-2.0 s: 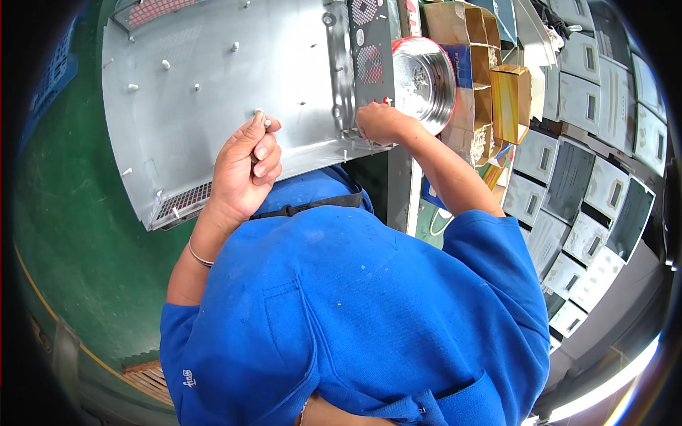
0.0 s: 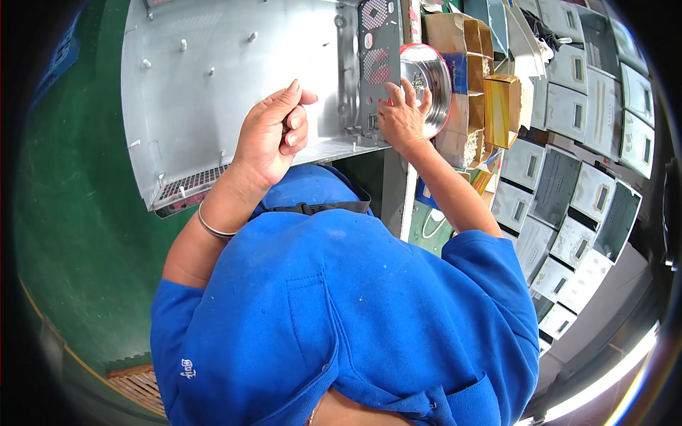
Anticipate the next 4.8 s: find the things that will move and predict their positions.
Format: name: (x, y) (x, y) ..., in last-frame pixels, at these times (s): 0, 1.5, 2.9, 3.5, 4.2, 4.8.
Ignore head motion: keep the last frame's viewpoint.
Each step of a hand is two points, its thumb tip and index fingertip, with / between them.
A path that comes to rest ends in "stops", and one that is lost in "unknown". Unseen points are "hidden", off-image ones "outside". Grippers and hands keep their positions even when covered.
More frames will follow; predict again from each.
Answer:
single white plastic standoff: hidden hidden (336, 97) (392, 102) hidden hidden
left hand: (292, 83)/(310, 101) (281, 80)/(325, 83) (284, 79)/(330, 82) (289, 86)/(332, 94) unknown
right hand: (382, 115)/(383, 113) (349, 102)/(347, 94) (350, 94)/(345, 91) (392, 123)/(391, 124) (387, 127)/(386, 127) (386, 127)/(384, 126)

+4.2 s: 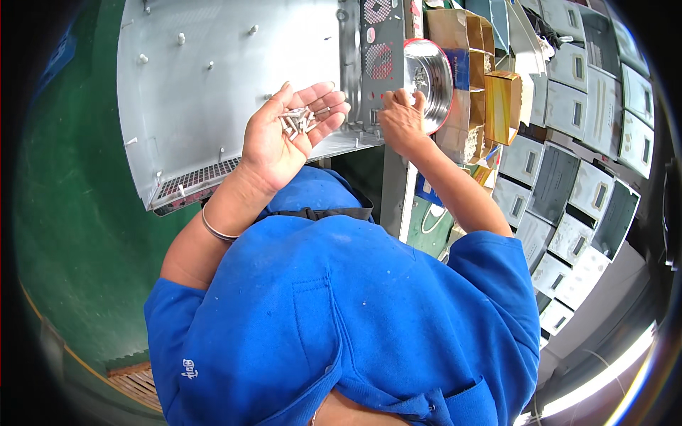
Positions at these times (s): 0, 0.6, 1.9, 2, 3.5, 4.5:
right hand: (389, 123)/(387, 123) (388, 122)/(386, 121) (386, 125)/(386, 121) (385, 125)/(386, 122) (380, 128)/(383, 120) (425, 154)/(425, 142)

